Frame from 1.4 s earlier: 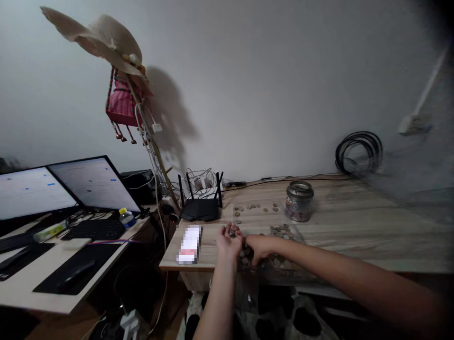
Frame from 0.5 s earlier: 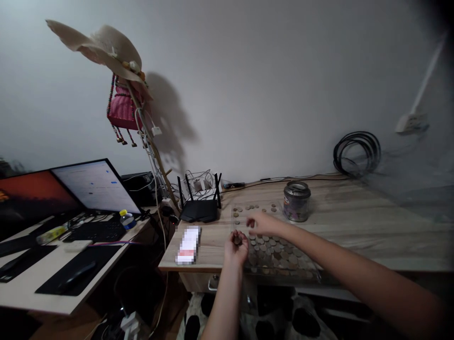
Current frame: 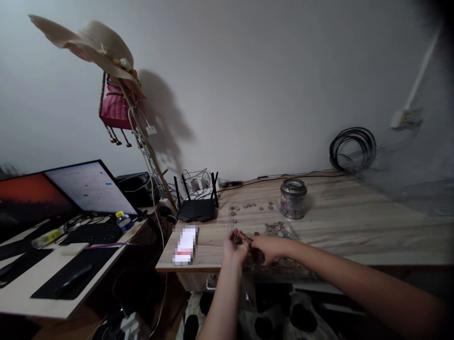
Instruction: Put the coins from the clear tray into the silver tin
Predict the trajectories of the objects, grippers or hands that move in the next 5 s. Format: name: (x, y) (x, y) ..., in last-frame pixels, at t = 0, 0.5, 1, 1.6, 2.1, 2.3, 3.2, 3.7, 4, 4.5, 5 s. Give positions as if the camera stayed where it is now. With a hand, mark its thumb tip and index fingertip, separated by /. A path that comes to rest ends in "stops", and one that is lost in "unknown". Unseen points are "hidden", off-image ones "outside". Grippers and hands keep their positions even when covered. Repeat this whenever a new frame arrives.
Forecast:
handful of coins: (238, 240) (242, 223) (243, 206) (246, 212) stops
left hand: (235, 232)/(235, 231) (244, 216)/(248, 216) (245, 202)/(247, 202) (250, 202)/(252, 207) (250, 205)/(253, 207) (248, 208)/(252, 206) (251, 206)/(249, 201) (248, 208)/(251, 206) (248, 210)/(252, 205) (250, 205)/(251, 202) (251, 210)/(252, 206)

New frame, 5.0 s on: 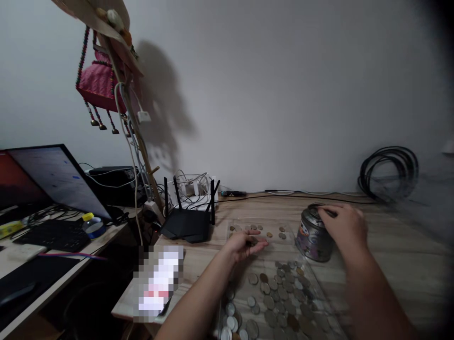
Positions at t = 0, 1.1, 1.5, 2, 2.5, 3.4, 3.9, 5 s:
coin: hidden (285, 208) (319, 208) (323, 209) hidden hidden hidden hidden
left hand: (258, 241)/(259, 233) (257, 233)/(261, 232) (255, 231)/(259, 232) (254, 231)/(259, 232) (242, 219)/(257, 227) (252, 230)/(260, 232) (249, 228)/(258, 231) (244, 217)/(260, 221)
right hand: (321, 208)/(322, 209) (290, 210)/(288, 209) (321, 210)/(323, 210) (326, 210)/(326, 210) (256, 244)/(250, 241) (328, 212)/(328, 212) (324, 211)/(323, 212) (286, 216)/(282, 215)

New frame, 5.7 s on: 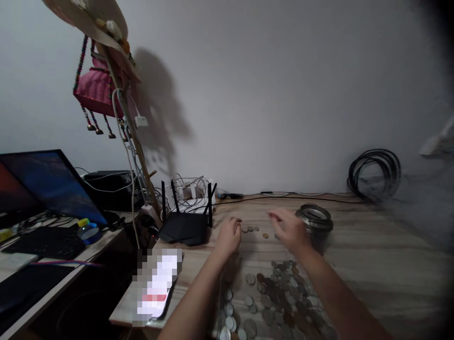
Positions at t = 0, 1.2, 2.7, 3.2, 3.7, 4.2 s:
handful of coins: hidden hidden (243, 298) (255, 300) (238, 295) (237, 291)
left hand: (240, 226)/(244, 223) outside/(277, 322) (247, 285)/(247, 279) (251, 284)/(258, 279) (233, 273)/(234, 284) (231, 277)/(232, 278)

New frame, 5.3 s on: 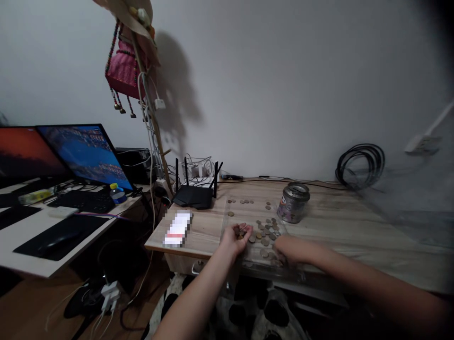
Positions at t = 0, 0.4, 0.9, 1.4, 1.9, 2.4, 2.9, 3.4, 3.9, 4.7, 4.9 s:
handful of coins: (240, 233) (244, 210) (243, 205) (244, 208) (244, 205) (245, 208) stops
coin: hidden (252, 202) (256, 191) (297, 186) hidden hidden hidden hidden hidden hidden hidden
coin: hidden hidden hidden hidden (250, 197) (296, 181) hidden hidden hidden hidden hidden
coin: hidden hidden hidden hidden hidden hidden (253, 203) (253, 198) (296, 184) hidden hidden
left hand: (239, 224)/(241, 222) (251, 202)/(254, 209) (246, 197)/(248, 202) (250, 203)/(253, 204) (250, 196)/(251, 201) (250, 205)/(253, 205) (253, 200)/(251, 204) (250, 199)/(254, 203) (249, 206)/(253, 204) (251, 204)/(251, 197) (249, 205)/(253, 202)
right hand: (292, 263)/(286, 262) (252, 207)/(252, 208) (259, 189)/(256, 193) (298, 185)/(299, 186) (254, 195)/(252, 195) (295, 182)/(294, 181) (298, 181)/(299, 179) (257, 196)/(254, 197) (298, 185)/(298, 185) (250, 201)/(248, 203) (265, 191)/(263, 193)

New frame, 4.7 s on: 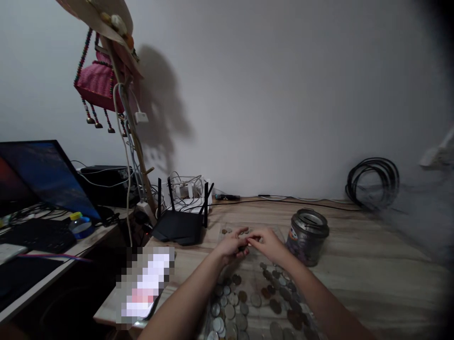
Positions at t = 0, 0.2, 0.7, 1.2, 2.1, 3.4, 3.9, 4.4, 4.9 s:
coin: hidden (263, 224) (311, 214) (308, 212) hidden hidden hidden hidden hidden
left hand: (250, 242)/(249, 229) (247, 243)/(252, 237) (249, 244)/(250, 237) (250, 244)/(250, 236) (245, 245)/(252, 238) (244, 234)/(253, 244) (240, 232)/(246, 241) (239, 223)/(256, 240) (245, 229)/(254, 246)
right hand: (249, 239)/(245, 240) (267, 225)/(265, 227) (311, 215)/(313, 217) (311, 212)/(311, 213) (286, 216)/(282, 213) (246, 238)/(247, 241) (315, 215)/(315, 217) (250, 242)/(250, 244) (251, 238)/(249, 243)

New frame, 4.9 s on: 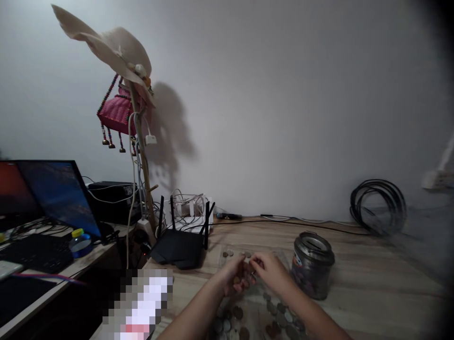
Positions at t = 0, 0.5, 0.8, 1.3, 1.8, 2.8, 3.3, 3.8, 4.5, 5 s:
handful of coins: (240, 278) (247, 273) (249, 275) (242, 269) (236, 270) (245, 261) hidden hidden hidden hidden
coin: hidden hidden hidden hidden hidden (247, 257) (251, 255) (318, 237) hidden hidden
left hand: (246, 252)/(256, 272) (257, 265)/(257, 276) (258, 263)/(260, 276) (247, 254)/(253, 267) (240, 253)/(246, 259) (247, 256)/(253, 264) (252, 257)/(260, 265) (245, 251)/(252, 260) (249, 272)/(245, 258) outside/(253, 337)

